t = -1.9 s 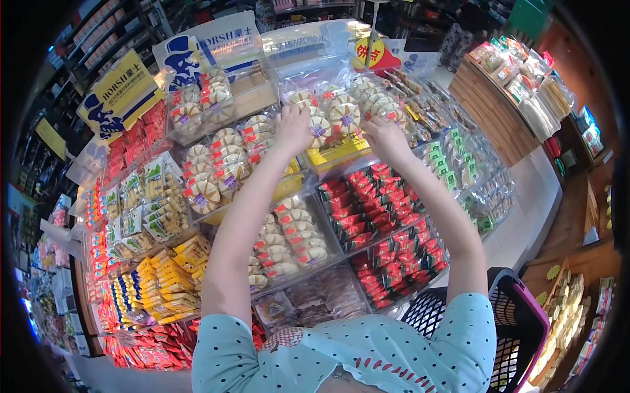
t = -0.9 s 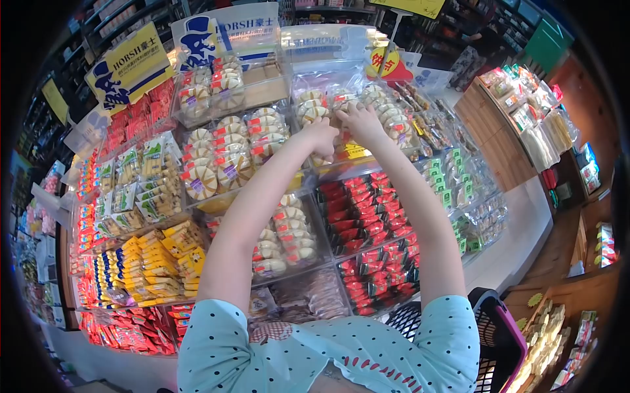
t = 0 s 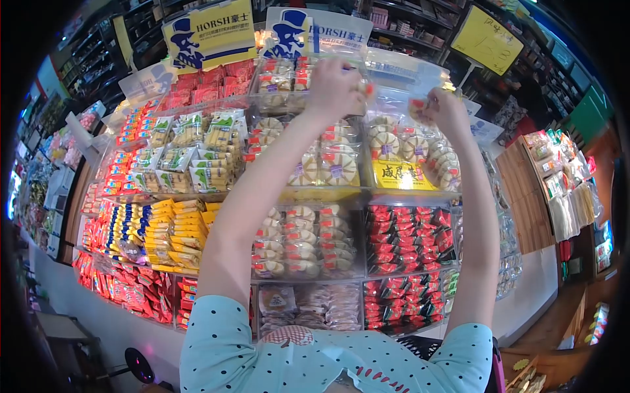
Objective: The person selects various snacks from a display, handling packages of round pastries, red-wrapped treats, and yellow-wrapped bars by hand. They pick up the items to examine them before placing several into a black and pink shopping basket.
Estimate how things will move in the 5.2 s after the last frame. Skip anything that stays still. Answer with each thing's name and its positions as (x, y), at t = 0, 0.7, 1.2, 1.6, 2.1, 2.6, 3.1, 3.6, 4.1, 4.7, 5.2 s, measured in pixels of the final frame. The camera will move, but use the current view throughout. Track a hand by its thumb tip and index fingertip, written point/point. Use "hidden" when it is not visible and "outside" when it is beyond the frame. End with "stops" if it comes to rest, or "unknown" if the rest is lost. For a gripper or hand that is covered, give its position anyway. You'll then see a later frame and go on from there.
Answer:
wrapped round pastry: (356, 91) (273, 74) (277, 81) (278, 82) (279, 84) (280, 80) (276, 84) (281, 83) (281, 83) (281, 82) (280, 88)
wrapped round pastry: (421, 111) (355, 62) (342, 58) (338, 69) (337, 69) (337, 68) (337, 67) hidden hidden hidden hidden
wrapped round pastry: hidden hidden hidden hidden (307, 62) (313, 61) (316, 45) (342, 69) (340, 72) stops
left hand: (362, 96)/(360, 82) (269, 72)/(256, 73) (274, 82)/(260, 71) (266, 83)/(266, 67) (272, 85)/(272, 71) (271, 81)/(268, 66) (278, 64)/(276, 48) (274, 93)/(276, 73) (270, 88)/(275, 73) (277, 89)/(275, 74) (300, 82)/(302, 71)
right hand: (426, 114)/(432, 103) (362, 58)/(368, 50) (346, 56)/(351, 47) (340, 64)/(343, 56) (344, 64)/(344, 51) (318, 69)/(322, 57) (326, 51)/(329, 41) (352, 67)/(356, 58) (346, 72)/(348, 62) (345, 78)/(351, 58) (438, 144)/(438, 121)

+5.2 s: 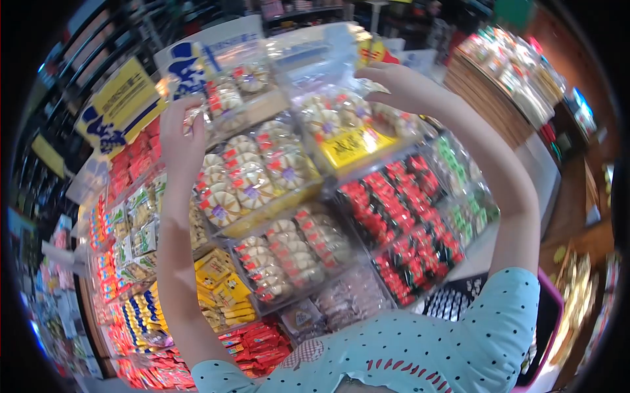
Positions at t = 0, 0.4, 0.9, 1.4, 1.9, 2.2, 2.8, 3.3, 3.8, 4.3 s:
wrapped round pastry: hidden hidden hidden hidden (402, 113) (402, 113) (396, 107) (403, 105) (394, 90) (255, 67)
wrapped round pastry: hidden hidden hidden hidden (409, 123) (409, 123) (406, 121) (430, 120) (441, 110) (302, 38)
left hand: (202, 116)/(198, 104) (400, 260)/(407, 255) (447, 306)/(452, 301) (490, 338)/(499, 335) (448, 285)/(453, 280) (417, 172)/(417, 168) (395, 104)/(398, 100) (404, 108)/(401, 104) (393, 94)/(389, 83) (252, 74)/(234, 52)
right hand: (370, 99)/(359, 76) (543, 254)/(549, 239) (514, 346)/(521, 338) (507, 348)/(513, 341) (535, 308)/(537, 305) (493, 183)/(497, 177) (414, 116)/(411, 106) (437, 125)/(438, 114) (446, 114)/(453, 105) (309, 39)/(315, 26)

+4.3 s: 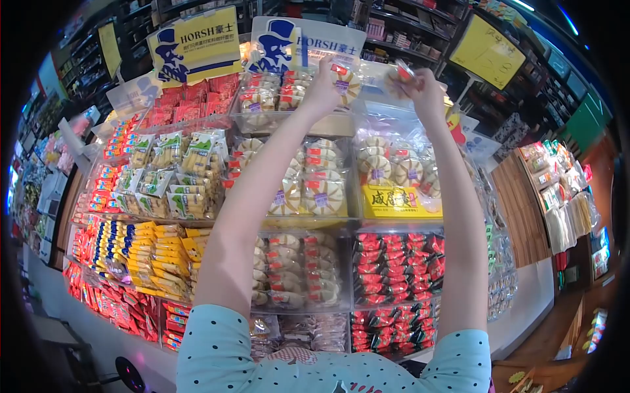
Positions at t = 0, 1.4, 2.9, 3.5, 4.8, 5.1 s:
wrapped round pastry: (344, 84) (333, 97) (336, 99) (330, 93) stops
wrapped round pastry: (400, 82) (339, 89) hidden hidden hidden hidden
wrapped round pastry: hidden hidden (440, 179) (447, 192) (331, 98) (331, 101)
left hand: (337, 88)/(332, 59) (332, 95)/(329, 89) (332, 98)/(332, 88) (435, 190)/(445, 179) (298, 121)/(295, 111) (302, 128)/(299, 111)
right hand: (405, 85)/(417, 75) (347, 91)/(345, 80) (454, 146)/(458, 138) (450, 199)/(461, 188) (339, 102)/(341, 89) (334, 108)/(339, 100)

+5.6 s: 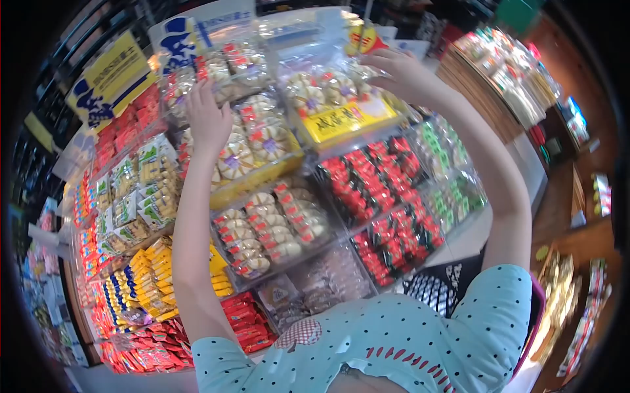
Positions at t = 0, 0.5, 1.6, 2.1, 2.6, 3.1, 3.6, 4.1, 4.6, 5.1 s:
red and green snack packet: hidden hidden (416, 268) (418, 261) (422, 262) (417, 268) (420, 273) (408, 274) (422, 273) (426, 253)
red and green snack packet: hidden hidden (393, 269) (398, 257) (399, 263) (397, 264) (407, 265) (410, 269) (418, 272) (389, 251)
left hand: (225, 101)/(213, 79) (384, 256)/(387, 248) (392, 262)/(394, 255) (397, 265)/(392, 259) (397, 271)/(398, 261) (401, 269)/(399, 260) (410, 272)/(411, 256) (413, 279)/(416, 268) (413, 289)/(422, 265) (387, 262)/(395, 240)
right hand: (371, 81)/(364, 62) (504, 296)/(509, 287) (412, 270)/(417, 268) (415, 258)/(419, 263) (431, 268)/(427, 271) (420, 278)/(423, 283) (412, 285)/(418, 288) (415, 286)/(424, 281) (418, 285)/(422, 281) (430, 261)/(434, 259)

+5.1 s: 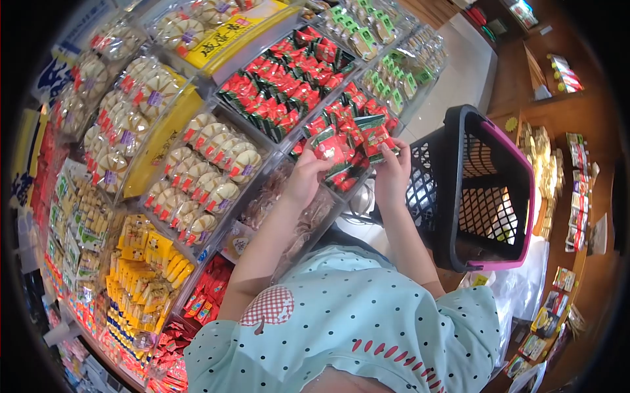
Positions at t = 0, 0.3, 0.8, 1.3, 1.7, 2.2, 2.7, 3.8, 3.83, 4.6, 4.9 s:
red and green snack packet: (375, 137) (336, 117) (231, 23) (200, 47) (197, 52) stops
red and green snack packet: (328, 148) (277, 133) (225, 140) (196, 141) (210, 114) (208, 45) stops
red and green snack packet: hidden hidden hidden hidden hidden hidden hidden (340, 148) (340, 146) (340, 122) (304, 67)
red and green snack packet: hidden hidden hidden hidden hidden hidden hidden (320, 135) (319, 133) (308, 143) (267, 136)
left hand: (330, 162)/(331, 134) (284, 146)/(270, 113) (232, 142)/(217, 131) (204, 148)/(184, 132) (211, 130)/(183, 106) (210, 142)/(181, 125) (252, 148)/(244, 130) (326, 148)/(321, 137) (325, 148)/(320, 137) (311, 158)/(302, 162) (276, 152)/(263, 155)
right hand: (384, 144)/(388, 141) (345, 121)/(352, 114) (245, 31)/(252, 20) (203, 40)/(202, 26) (207, 112)/(211, 103) (216, 33)/(218, 25) (248, 26)/(251, 11) (336, 150)/(346, 144) (337, 151)/(347, 145) (342, 131)/(346, 123) (304, 75)/(314, 64)

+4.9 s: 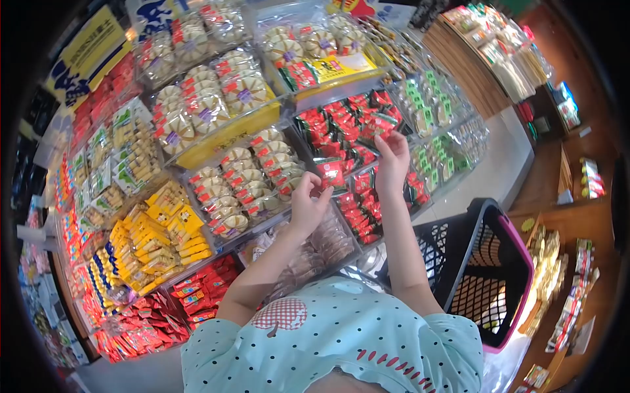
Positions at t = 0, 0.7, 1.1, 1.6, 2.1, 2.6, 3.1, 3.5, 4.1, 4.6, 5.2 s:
red and green snack packet: (378, 130) (327, 62) (326, 67) stops
red and green snack packet: (330, 173) (299, 161) (304, 142) (339, 59) (333, 67) stops
red and green snack packet: hidden hidden hidden hidden hidden hidden (400, 202) (387, 203) (363, 204) (341, 215) (340, 213)
left hand: (331, 189)/(321, 187) (301, 177)/(291, 177) (301, 161)/(291, 158) (284, 161)/(271, 144) (279, 177)/(271, 167) (306, 194)/(299, 183) (356, 225)/(357, 219) (353, 233)/(354, 228) (347, 226)/(343, 206) (341, 222)/(337, 212) (340, 221)/(334, 210)
right hand: (378, 138)/(387, 131) (321, 59)/(326, 58) (308, 63)/(314, 57) (338, 48)/(343, 42) (329, 72)/(341, 57) (398, 93)/(400, 93) (398, 201)/(408, 196) (379, 208)/(398, 195) (363, 208)/(373, 198) (391, 195)/(402, 183) (382, 200)/(392, 190)

